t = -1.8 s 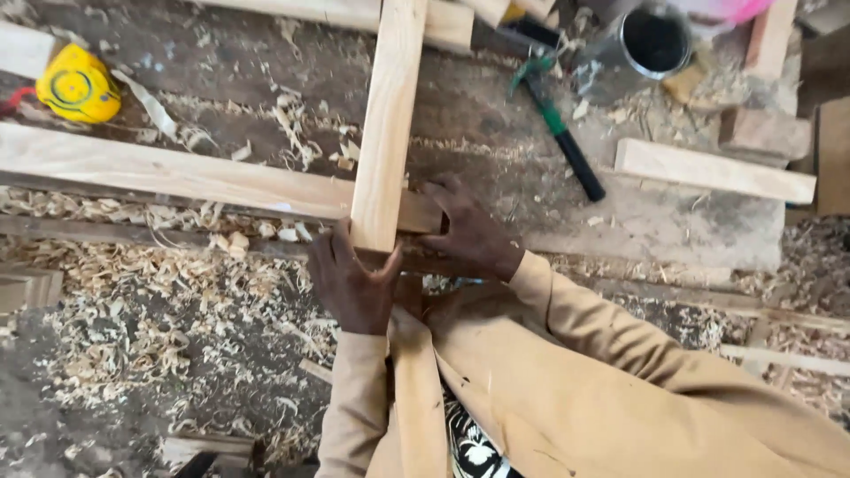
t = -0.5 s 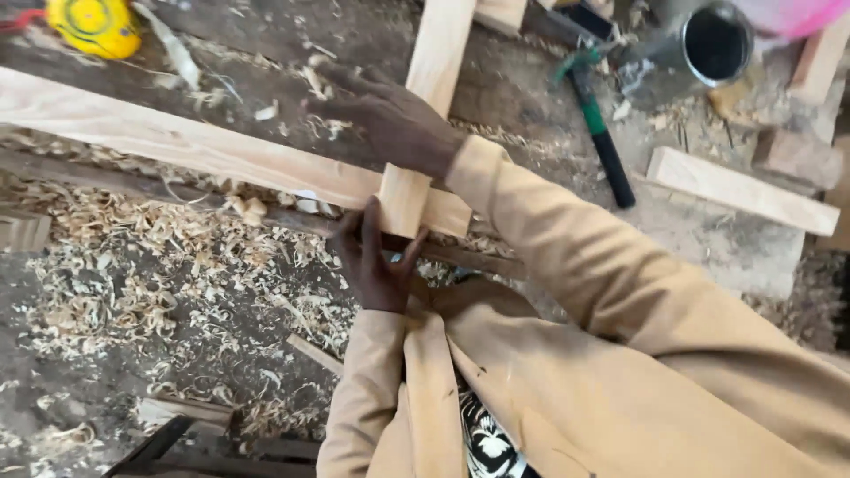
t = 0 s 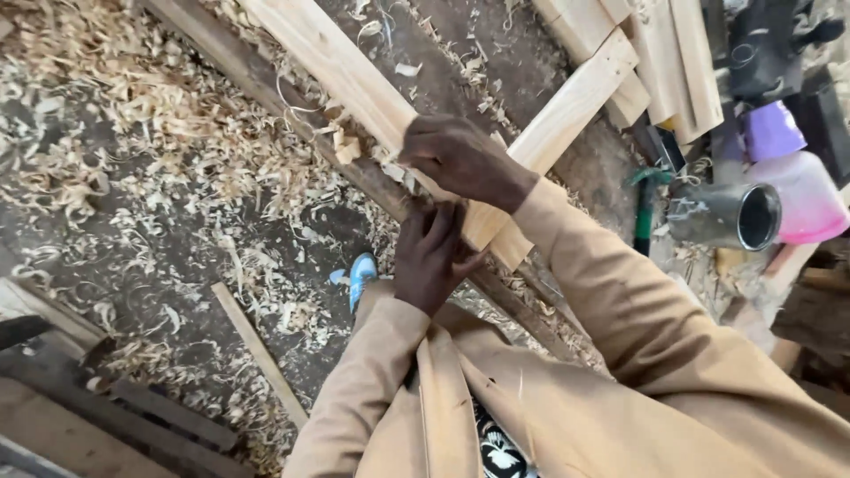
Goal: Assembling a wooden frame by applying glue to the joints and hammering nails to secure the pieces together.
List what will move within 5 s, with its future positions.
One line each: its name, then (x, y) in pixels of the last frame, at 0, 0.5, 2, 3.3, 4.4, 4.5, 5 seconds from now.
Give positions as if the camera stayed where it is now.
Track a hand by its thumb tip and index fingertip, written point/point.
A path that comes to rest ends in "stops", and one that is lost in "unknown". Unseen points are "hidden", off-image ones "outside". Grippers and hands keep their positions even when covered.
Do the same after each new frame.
short pale wooden plank: (554, 130) (554, 130) (605, 138) (581, 178) (601, 202) (603, 203) (609, 207)
long pale wooden plank: (348, 77) (348, 77) (353, 85) (393, 135) (431, 139) stops
left hand: (489, 247)/(462, 200) (365, 250)/(375, 192) (511, 247)/(501, 191) (517, 249)/(537, 187) (534, 237)/(550, 190) stops
right hand: (403, 154)/(402, 164) (594, 173)/(598, 173) (511, 260)/(538, 223) (532, 253)/(547, 221) (562, 256)/(567, 222) stops

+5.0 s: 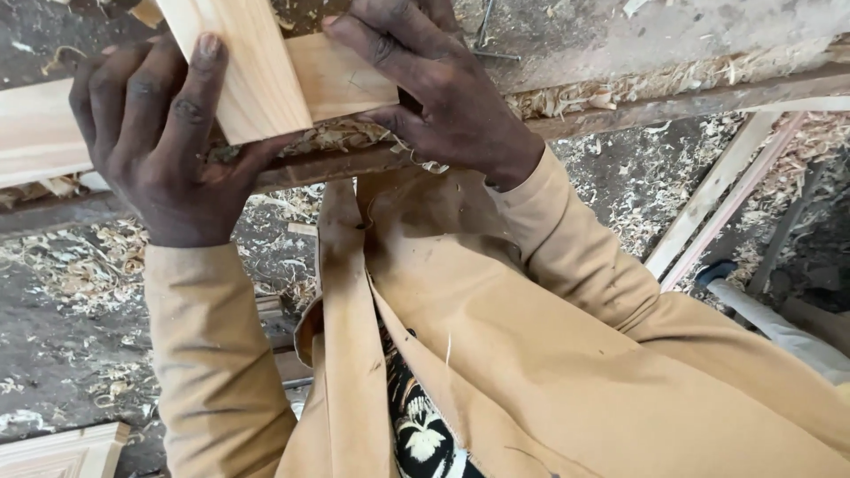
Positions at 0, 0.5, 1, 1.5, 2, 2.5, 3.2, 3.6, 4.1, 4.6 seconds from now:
short pale wooden plank: (236, 46) (240, 56) (218, 78) (211, 61) outside stops
long pale wooden plank: (46, 133) (51, 134) (29, 148) stops
small steel nail: hidden hidden hidden hidden hidden hidden outside (520, 81) (535, 122) hidden
left hand: (299, 140)/(215, 44) (284, 145)/(205, 44) (287, 159)/(196, 55) (290, 145)/(183, 53) (361, 202)/(237, 150) (432, 215)/(412, 198) (458, 49)/outside (485, 57)/(508, 26) (522, 113)/(500, 82) outside/(438, 41)
right hand: (367, 116)/(336, 20) (368, 123)/(327, 25) (494, 53)/(503, 41) (492, 15)/(499, 23) outside outside outside (558, 61)/(529, 55) (537, 120)/(521, 129) outside

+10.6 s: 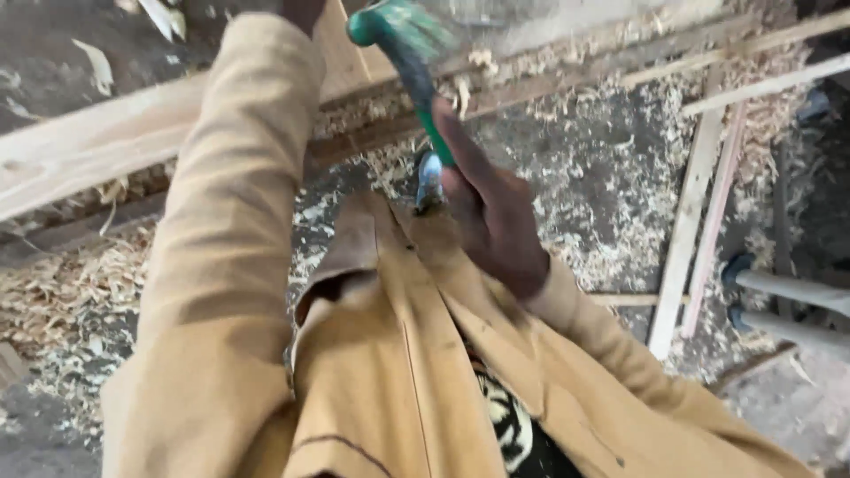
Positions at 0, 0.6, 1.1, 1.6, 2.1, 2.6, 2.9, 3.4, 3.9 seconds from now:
green claw hammer with black grip: (429, 113) (413, 108) (437, 114) (575, 120) (584, 98) (512, 50) (465, 69) (429, 106) (419, 116)
small steel nail: hidden hidden hidden hidden hidden (470, 105) (428, 155) (406, 175) (312, 72)
left hand: (41, 100)/(8, 124) (179, 52)/(126, 63) (313, 7)/outside outside (441, 5)/outside (479, 121)/(497, 68) (431, 176)/(440, 136) (413, 179)/(415, 175) (301, 70)/(301, 75)
right hand: (446, 187)/(435, 128) (437, 169)/(436, 109) (467, 170)/(468, 123) (596, 151)/(616, 104) (582, 120)/(591, 90) (484, 85)/(489, 100) (429, 124)/(443, 123) (418, 152)/(431, 152) (427, 203)/(437, 114)

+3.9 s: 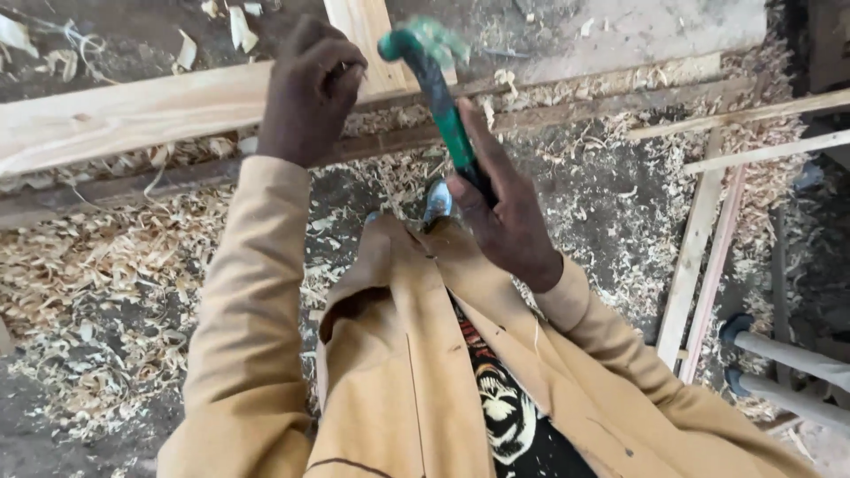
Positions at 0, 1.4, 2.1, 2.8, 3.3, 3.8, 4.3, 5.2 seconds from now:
green claw hammer with black grip: (449, 122) (436, 121) (464, 119) (472, 55) outside stops
small steel nail: hidden hidden hidden hidden hidden hidden outside (522, 21)
left hand: (355, 68)/(354, 73) (359, 14)/(320, 22) (355, 0)/(321, 39) outside outside outside outside (508, 20)/(527, 30)
right hand: (455, 184)/(471, 110) (440, 181)/(435, 131) (446, 168)/(448, 118) (488, 96)/(494, 42) outside outside outside (520, 11)/(525, 30)

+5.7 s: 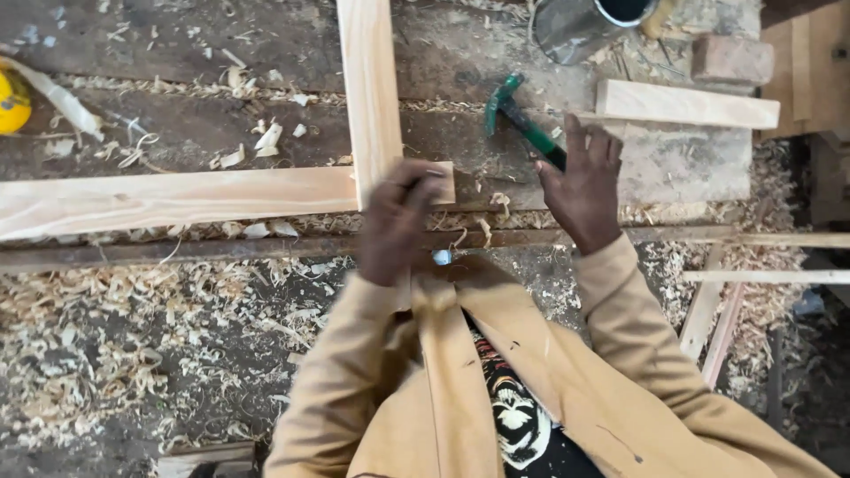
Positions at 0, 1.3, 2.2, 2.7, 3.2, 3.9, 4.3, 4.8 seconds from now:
green claw hammer with black grip: (537, 137) (414, 206) (427, 213) (445, 201) (431, 212) (411, 212) (465, 202) (440, 212)
small steel nail: (440, 177) (371, 169) hidden hidden hidden hidden hidden hidden
left hand: (445, 183)/(452, 174) (371, 166)/(377, 167) (358, 89)/(333, 105) (361, 82)/(327, 117) (363, 94)/(332, 132) (355, 90)/(332, 128) (312, 131)/(331, 119) (408, 250)/(415, 239)
right hand: (543, 157)/(560, 121) (410, 258)/(406, 208) (423, 257)/(424, 207) (418, 244)/(423, 192) (450, 271)/(457, 245) (405, 262)/(402, 225) (441, 241)/(447, 218) (421, 253)/(423, 250)

